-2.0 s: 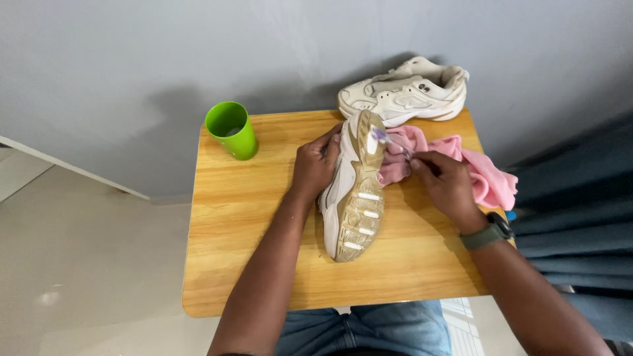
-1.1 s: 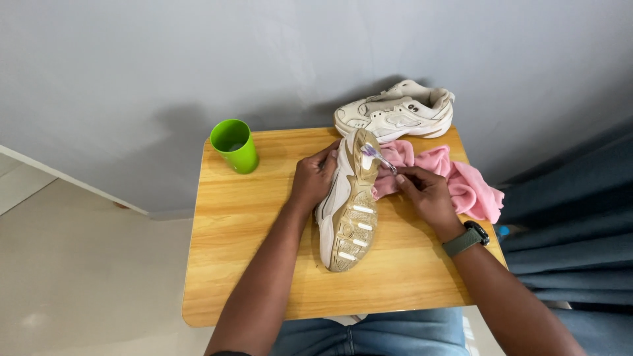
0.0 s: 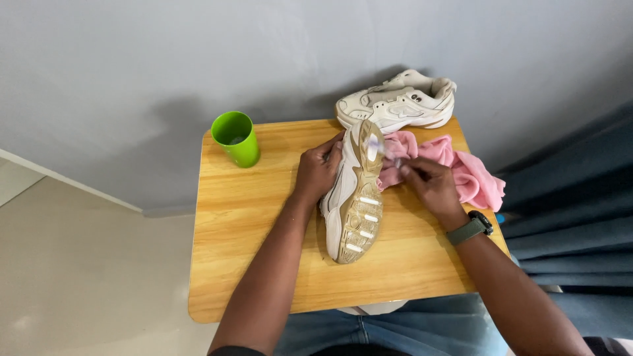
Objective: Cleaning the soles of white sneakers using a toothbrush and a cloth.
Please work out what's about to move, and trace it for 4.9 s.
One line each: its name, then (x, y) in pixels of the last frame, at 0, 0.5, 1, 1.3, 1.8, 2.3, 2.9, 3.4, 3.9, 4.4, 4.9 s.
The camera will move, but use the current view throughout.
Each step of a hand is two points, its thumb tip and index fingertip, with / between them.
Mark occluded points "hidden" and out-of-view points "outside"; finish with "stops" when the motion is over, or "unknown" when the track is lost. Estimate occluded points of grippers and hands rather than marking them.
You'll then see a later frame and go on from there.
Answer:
purple and clear toothbrush: (399, 162) (395, 176) (399, 163) (398, 164) (404, 154) (396, 168) (405, 162) (401, 172) (404, 183) (411, 166) (416, 160)
right hand: (402, 169)/(398, 166) (393, 180)/(391, 176) (402, 169)/(399, 169) (402, 168)/(398, 169) (408, 161)/(405, 161) (391, 173)/(389, 173) (408, 171)/(407, 170) (404, 178)/(404, 176) (409, 189)/(409, 189) (415, 170)/(412, 171) (422, 167)/(419, 171)

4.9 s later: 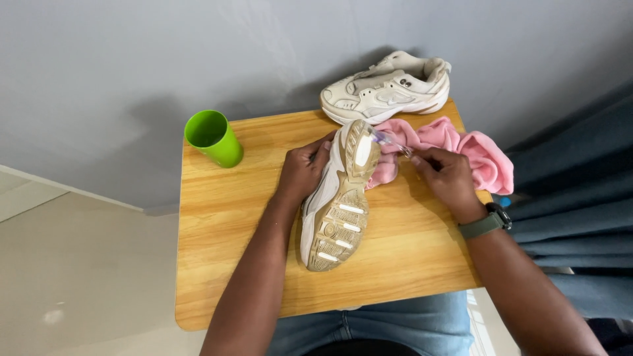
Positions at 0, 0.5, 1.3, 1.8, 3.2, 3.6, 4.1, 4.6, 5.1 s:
purple and clear toothbrush: (408, 151) (404, 164) (395, 176) (395, 174) (395, 164) (384, 188) (392, 171) (384, 189) (371, 232)
right hand: (413, 158)/(411, 163) (414, 169)/(412, 166) (400, 180)/(401, 178) (404, 175)/(404, 176) (395, 166)/(397, 170) (385, 189)/(388, 190) (397, 172)/(398, 173) (388, 191)/(385, 190) (373, 229)/(374, 231)

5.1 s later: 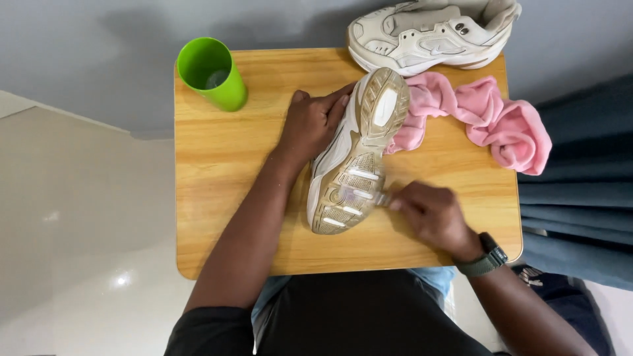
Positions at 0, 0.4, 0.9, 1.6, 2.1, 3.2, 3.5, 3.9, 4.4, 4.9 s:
purple and clear toothbrush: (387, 200) (391, 195) (388, 221) (409, 199) (413, 203) (394, 191) (422, 205) (407, 198) (408, 200) (423, 185)
right hand: (389, 197)/(390, 199) (395, 195)/(396, 195) (388, 218)/(388, 220) (415, 201)/(416, 201) (416, 205)/(418, 202) (398, 196)/(401, 189) (424, 208)/(428, 202) (406, 200)/(407, 196) (409, 200)/(412, 197) (423, 188)/(426, 185)

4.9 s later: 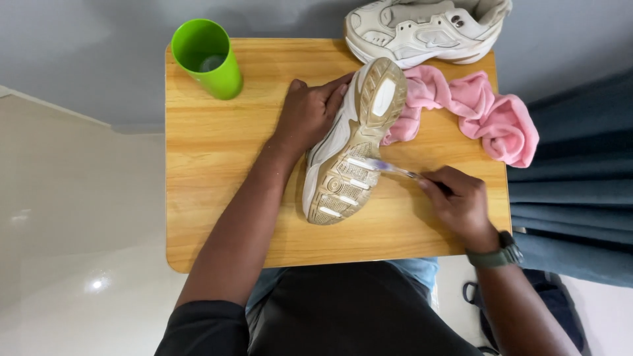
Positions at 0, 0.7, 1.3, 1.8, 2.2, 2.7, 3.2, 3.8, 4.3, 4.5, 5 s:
white sneaker with tan sole: (352, 141) (351, 141) (352, 142) (352, 142) (351, 141) (352, 140) (353, 142) (352, 143) (336, 140) (327, 137) (329, 151)
purple and clear toothbrush: (416, 176) (391, 156) (402, 164) (407, 168) (390, 158) (397, 164) (406, 168) (422, 173) (456, 145) (446, 90) (279, 24)
left hand: (345, 87)/(356, 75) (344, 87)/(353, 76) (345, 87)/(356, 76) (346, 89)/(357, 78) (344, 87)/(355, 76) (344, 87)/(355, 77) (344, 87)/(356, 75) (346, 87)/(357, 75) (319, 82)/(330, 71) (304, 85)/(306, 61) (344, 246)/(309, 180)
right hand: (417, 179)/(420, 176) (392, 158)/(395, 155) (403, 165)/(405, 161) (410, 171)/(412, 167) (391, 163)/(394, 158) (400, 166)/(402, 163) (409, 171)/(410, 167) (424, 176)/(425, 172) (459, 153)/(460, 148) (446, 115)/(449, 99) (310, 41)/(295, 31)

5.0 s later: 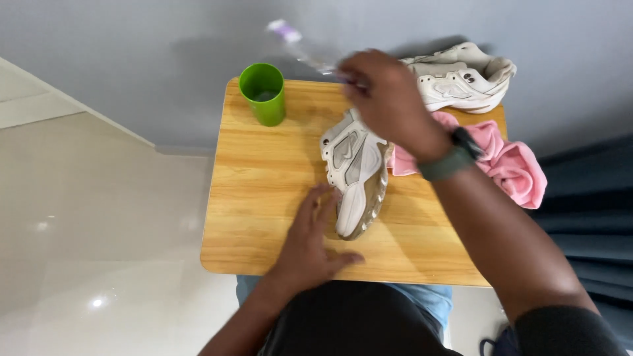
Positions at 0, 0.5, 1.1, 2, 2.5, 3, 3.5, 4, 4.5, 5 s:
white sneaker with tan sole: (357, 171) (352, 171) (361, 160) (363, 152) (366, 150) (365, 148) (364, 157) (363, 157) (362, 156) (365, 162)
purple and clear toothbrush: (328, 68) (265, 80) (277, 84) stops
pink cloth: (487, 151) (487, 151) (487, 151) (444, 195) (439, 190) (441, 188) (468, 186) (469, 184) (471, 184) (454, 182)
left hand: (363, 257)/(338, 194) (368, 261)/(373, 212) (371, 231)/(352, 183) (350, 220)/(348, 173) (349, 214)/(352, 176) (353, 219)/(349, 174) (348, 223)/(353, 175) (347, 224)/(352, 176) (347, 225)/(352, 175) (340, 238)/(324, 166)
right hand: (350, 82)/(340, 74) (297, 88)/(283, 78) (424, 156)/(429, 116) (337, 244)/(327, 227) (341, 235)/(330, 224) (352, 217)/(355, 194) (388, 169)/(390, 166) (403, 159)/(405, 160) (409, 162)/(414, 158) (454, 169)/(467, 134)

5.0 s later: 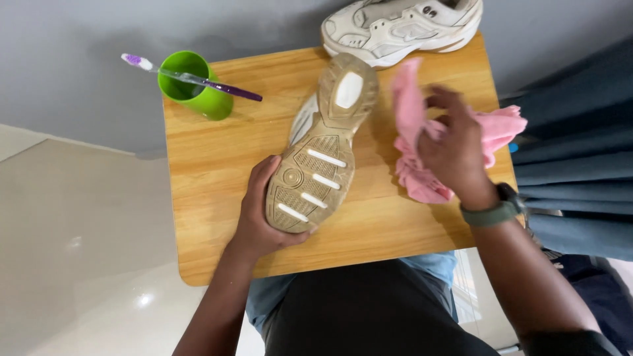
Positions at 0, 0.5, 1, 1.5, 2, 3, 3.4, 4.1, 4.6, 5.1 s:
white sneaker with tan sole: (321, 143) (325, 152) (328, 148) (329, 142) (332, 145) (333, 145) (329, 157) (337, 142) (334, 141) (328, 149)
pink cloth: (427, 143) (439, 149) (431, 157) (404, 173) (410, 169) (434, 154) (436, 161) (460, 147) (466, 138) (455, 141)
left hand: (313, 231)/(275, 159) (316, 239)/(288, 163) (317, 235)/(288, 163) (316, 238)/(292, 163) (318, 236)/(295, 165) (317, 233)/(300, 168) (292, 233)/(281, 161) (325, 199)/(313, 136) (326, 203)/(314, 136) (327, 205)/(312, 139)
right hand: (427, 127)/(435, 83) (362, 157)/(361, 130) (348, 195)/(345, 176) (305, 244)/(296, 234) (312, 228)/(307, 221) (333, 183)/(330, 178) (413, 104)/(421, 92) (357, 173)/(353, 167) (357, 146)/(372, 109) (340, 138)/(326, 128)

